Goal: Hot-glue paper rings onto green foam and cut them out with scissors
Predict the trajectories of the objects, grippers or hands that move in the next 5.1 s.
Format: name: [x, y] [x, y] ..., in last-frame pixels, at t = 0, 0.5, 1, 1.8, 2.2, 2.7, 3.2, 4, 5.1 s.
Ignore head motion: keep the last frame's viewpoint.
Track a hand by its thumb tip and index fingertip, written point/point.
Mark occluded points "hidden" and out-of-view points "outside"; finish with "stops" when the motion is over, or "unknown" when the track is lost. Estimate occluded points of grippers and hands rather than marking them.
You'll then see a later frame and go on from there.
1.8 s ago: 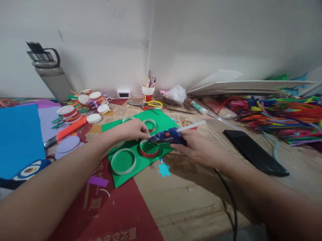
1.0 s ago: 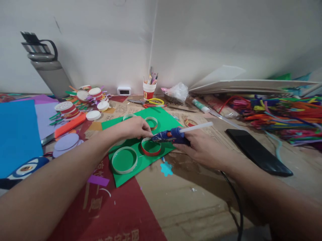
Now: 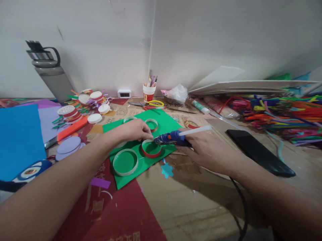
blue hot glue gun: [175, 138] [175, 139] [174, 138] [172, 139] [171, 140] [172, 139] [172, 140] [172, 141] [166, 148]
right hand: [179, 143]/[177, 144] [179, 143]/[176, 144] [179, 143]/[176, 145] [176, 144]/[172, 145] [175, 144]/[172, 145] [176, 144]/[174, 145] [177, 144]/[172, 144] [178, 147]/[176, 149] [168, 152]/[167, 154]

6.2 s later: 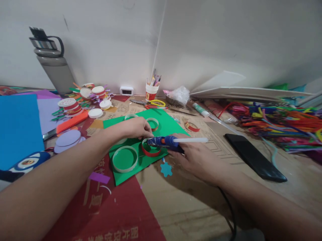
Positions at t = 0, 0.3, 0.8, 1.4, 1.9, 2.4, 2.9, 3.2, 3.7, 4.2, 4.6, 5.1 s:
blue hot glue gun: [168, 142] [172, 139] [176, 136] [177, 131] [178, 128] [181, 125] [184, 122] [186, 120] [198, 114] [194, 116] [191, 117] [191, 118]
green foam sheet: [140, 143] [140, 143] [140, 143] [135, 137] [135, 140] [136, 143] [139, 143] [140, 144] [142, 145] [140, 147] [136, 147] [144, 148]
left hand: [152, 137]/[150, 140] [152, 137]/[149, 140] [153, 136]/[148, 140] [136, 117]/[135, 114] unknown
right hand: [173, 147]/[168, 146] [174, 145]/[173, 146] [179, 144]/[183, 148] [177, 140]/[180, 139] [178, 137]/[174, 132] [181, 135]/[177, 129] [181, 132]/[179, 126] [183, 130]/[181, 124] [191, 122]/[189, 118] [187, 124]/[186, 120] stops

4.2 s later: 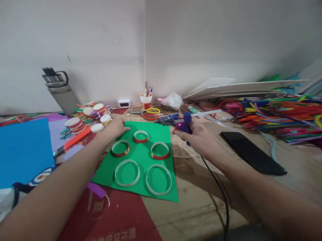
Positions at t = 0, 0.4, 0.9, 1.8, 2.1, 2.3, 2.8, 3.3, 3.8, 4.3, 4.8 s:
blue hot glue gun: [180, 121] [178, 122] [178, 123] [172, 133] [169, 135] [168, 134] [172, 134] [169, 135] [172, 135] [170, 136] [177, 129]
left hand: [129, 128]/[125, 126] [130, 128]/[129, 123] [130, 125]/[123, 127] [157, 147]/[157, 126] [157, 148]/[158, 125] [158, 148]/[158, 126] [158, 148]/[158, 128] [158, 149]/[159, 129] [158, 148]/[158, 129] [158, 149]/[158, 128] [138, 126]/[137, 126]
right hand: [175, 129]/[175, 125] [174, 130]/[173, 127] [174, 130]/[173, 125] [174, 139]/[173, 138] [171, 140]/[169, 138] [171, 139]/[170, 138] [174, 140]/[176, 139] [173, 141]/[173, 141] [176, 142]/[175, 143] [175, 141]/[174, 142] [177, 136]/[179, 137]

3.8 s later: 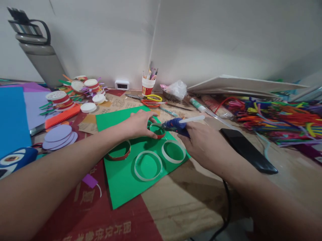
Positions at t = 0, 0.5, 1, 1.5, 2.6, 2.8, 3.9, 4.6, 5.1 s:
blue hot glue gun: [175, 125] [173, 125] [182, 119] stops
small red paper ring: [143, 122] [143, 122] [143, 122] [137, 125] [136, 119] [136, 118] [141, 126] [142, 130] [142, 131]
left hand: [157, 138]/[158, 117] [157, 138]/[159, 116] [138, 110]/[135, 111] [134, 134]/[137, 121] [134, 126]/[140, 111] [137, 127]/[140, 109] [141, 135]/[146, 114] [141, 139]/[146, 121] [147, 139]/[143, 122]
right hand: [180, 132]/[177, 133] [179, 131]/[176, 132] [181, 127]/[183, 128] [178, 126]/[179, 129] [179, 126]/[179, 127] stops

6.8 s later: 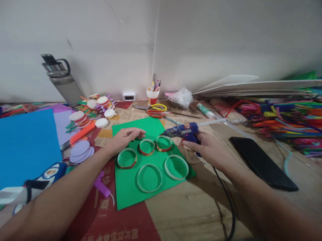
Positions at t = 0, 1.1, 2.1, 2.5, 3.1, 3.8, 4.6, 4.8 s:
blue hot glue gun: [185, 131] [183, 133] [182, 132] [183, 132] [183, 132] [183, 130] [167, 132] [169, 129]
left hand: [142, 129]/[145, 135] [149, 143]/[142, 143] [149, 158]/[150, 141] [149, 156]/[150, 142] [150, 151]/[149, 139] [149, 156]/[147, 142] stops
right hand: [182, 140]/[186, 144] [179, 141]/[185, 147] [179, 141]/[180, 141] [178, 141]/[180, 140] [179, 141]/[180, 138] [179, 140]/[180, 139] [169, 141]/[174, 142] [170, 139]/[172, 138]

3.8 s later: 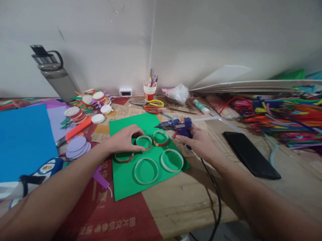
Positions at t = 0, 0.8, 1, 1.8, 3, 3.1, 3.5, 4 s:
blue hot glue gun: [179, 125] [164, 127] [166, 124] [161, 134] stops
right hand: [175, 134]/[176, 134] [165, 135]/[170, 136] [166, 133]/[168, 133] [163, 140]/[165, 141] stops

